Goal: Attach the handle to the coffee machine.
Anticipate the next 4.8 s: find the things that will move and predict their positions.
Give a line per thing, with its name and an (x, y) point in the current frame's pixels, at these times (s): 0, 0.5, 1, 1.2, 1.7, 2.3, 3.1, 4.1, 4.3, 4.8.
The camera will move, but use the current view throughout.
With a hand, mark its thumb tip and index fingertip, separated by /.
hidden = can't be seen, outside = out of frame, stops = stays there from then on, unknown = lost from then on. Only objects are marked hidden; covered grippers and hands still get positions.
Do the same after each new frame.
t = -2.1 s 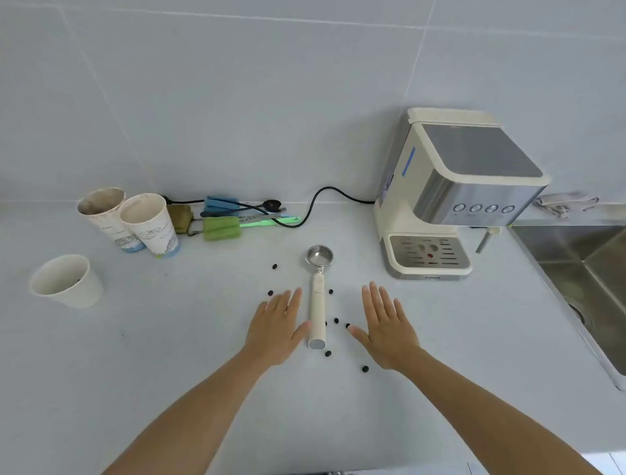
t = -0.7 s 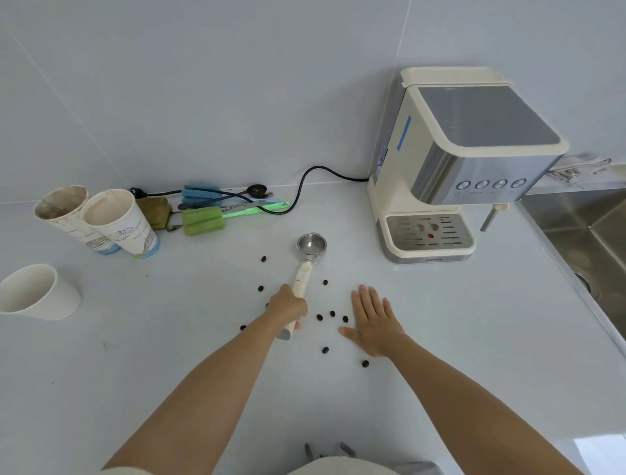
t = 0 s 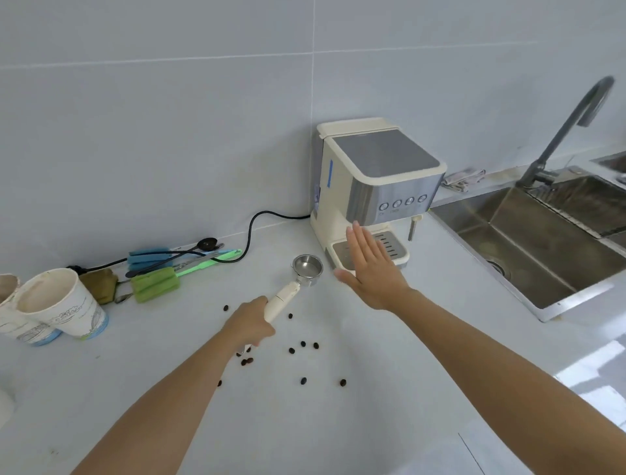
cream-handled portafilter: (282, 299) (334, 268) (349, 251) (350, 246) (354, 240) (348, 238) (338, 236) stops
left hand: (270, 331)/(267, 315) (321, 295)/(319, 280) (336, 276)/(334, 263) (341, 270)/(339, 257) (346, 264)/(345, 251) (342, 257)/(342, 245) (333, 253)/(335, 240) (329, 252)/(334, 242) (327, 253)/(332, 242) (329, 250)/(334, 237)
right hand: (333, 267)/(349, 225) (389, 186)/(398, 150) (382, 184)/(376, 156) stops

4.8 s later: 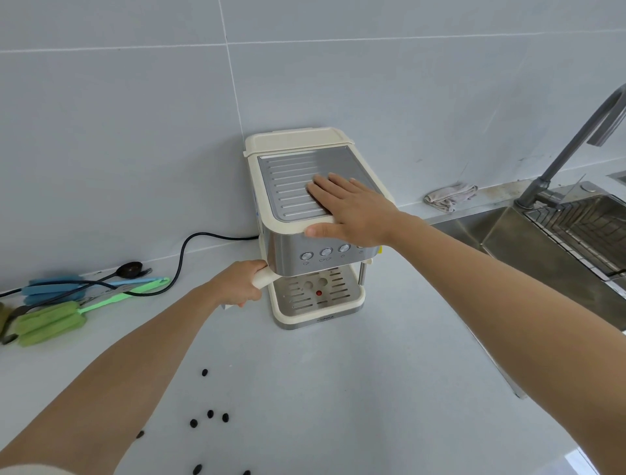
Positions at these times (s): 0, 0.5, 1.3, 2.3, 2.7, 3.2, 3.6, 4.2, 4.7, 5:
cream-handled portafilter: (268, 276) (279, 282) (268, 277) (267, 276) (275, 281) (286, 284) (305, 287) (321, 288) (327, 290) (326, 289)
left hand: (255, 294)/(269, 275) (264, 307)/(273, 291) (256, 298)/(269, 280) (257, 297)/(269, 281) (262, 304)/(272, 290) (275, 309)/(279, 294) (303, 319)/(299, 304) (334, 317)/(327, 303) (339, 314)/(331, 303) (343, 303)/(325, 303)

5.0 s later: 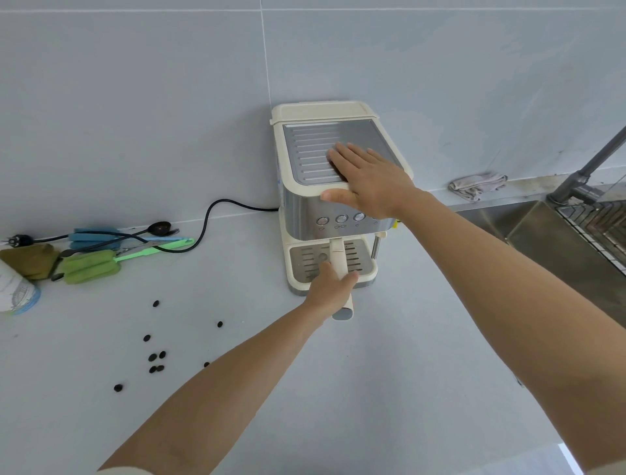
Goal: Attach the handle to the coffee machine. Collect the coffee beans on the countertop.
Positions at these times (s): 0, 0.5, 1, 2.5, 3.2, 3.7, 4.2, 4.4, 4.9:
dark coffee beans: (164, 356) (164, 356) (164, 356) (164, 356) (155, 379) (163, 378) (161, 371) (160, 373) (158, 395)
left hand: (353, 272)/(337, 272) (253, 263)/(240, 227) (93, 257)/(89, 221) (143, 395)/(120, 364) (169, 385)/(178, 351) (163, 323)/(158, 290) (169, 354)/(181, 315) (177, 380)/(183, 335) (183, 427)/(184, 363)
right hand: (323, 192)/(330, 152) (271, 200)/(288, 157) (145, 240)/(173, 183) (224, 397)/(257, 356) (166, 390)/(181, 345) (202, 344)/(222, 306) (193, 347)/(207, 308) (189, 362)/(188, 323) (184, 399)/(183, 356)

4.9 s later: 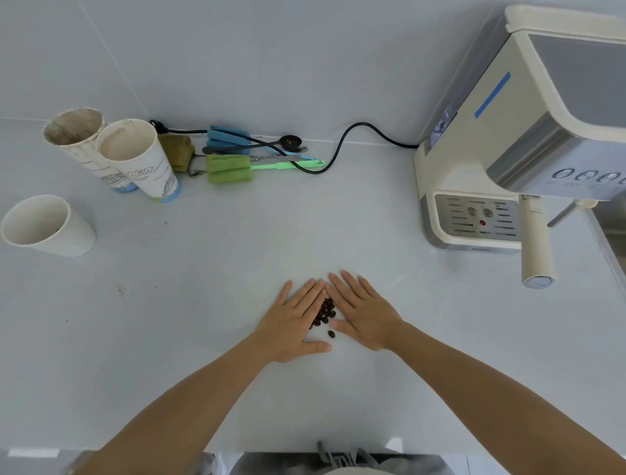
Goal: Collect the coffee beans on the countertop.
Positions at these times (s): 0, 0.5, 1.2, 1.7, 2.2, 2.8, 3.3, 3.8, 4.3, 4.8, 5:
dark coffee beans: (326, 312) (322, 327) hidden hidden hidden hidden (296, 347) (287, 355) (286, 363) (299, 360) (301, 359)
left hand: (331, 344)/(324, 285) (301, 307)/(291, 283) (259, 329)/(291, 341) (275, 323)/(308, 338) (280, 313)/(314, 327) (309, 322)/(323, 322) (296, 324)/(319, 330) (289, 330)/(312, 338) (288, 336)/(311, 349) (300, 334)/(324, 348) (301, 335)/(325, 346)
right hand: (329, 319)/(328, 279) (314, 342)/(324, 296) (318, 317)/(325, 321) (323, 304)/(332, 329) (321, 311)/(335, 323) (291, 327)/(310, 342) (353, 316)/(360, 305) (337, 331)/(353, 330) (339, 344)/(341, 334) (352, 347)/(347, 346) (356, 343)/(350, 338)

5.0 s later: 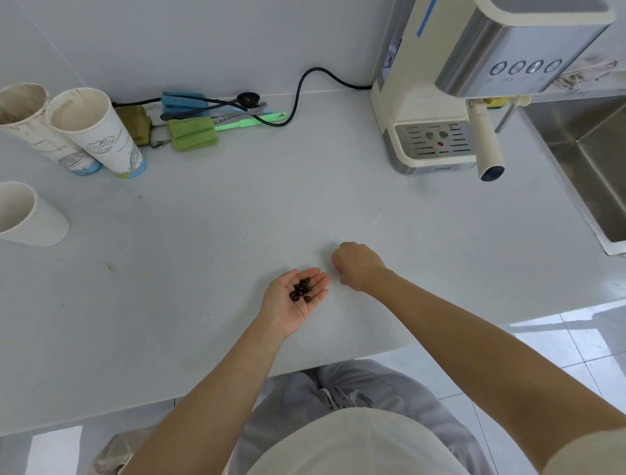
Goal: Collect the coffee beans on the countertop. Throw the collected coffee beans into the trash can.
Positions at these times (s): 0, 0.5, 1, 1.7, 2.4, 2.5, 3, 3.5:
dark coffee beans: (301, 290) (303, 285) (291, 287) (187, 368) outside outside outside outside
left hand: (297, 271)/(321, 274) (300, 268)/(322, 269) (295, 272)/(304, 268) (173, 353)/(179, 339) outside outside outside outside
right hand: (348, 269)/(342, 268) (354, 264)/(348, 266) (299, 276)/(294, 278) (193, 325)/(181, 318) outside outside (192, 471)/outside outside

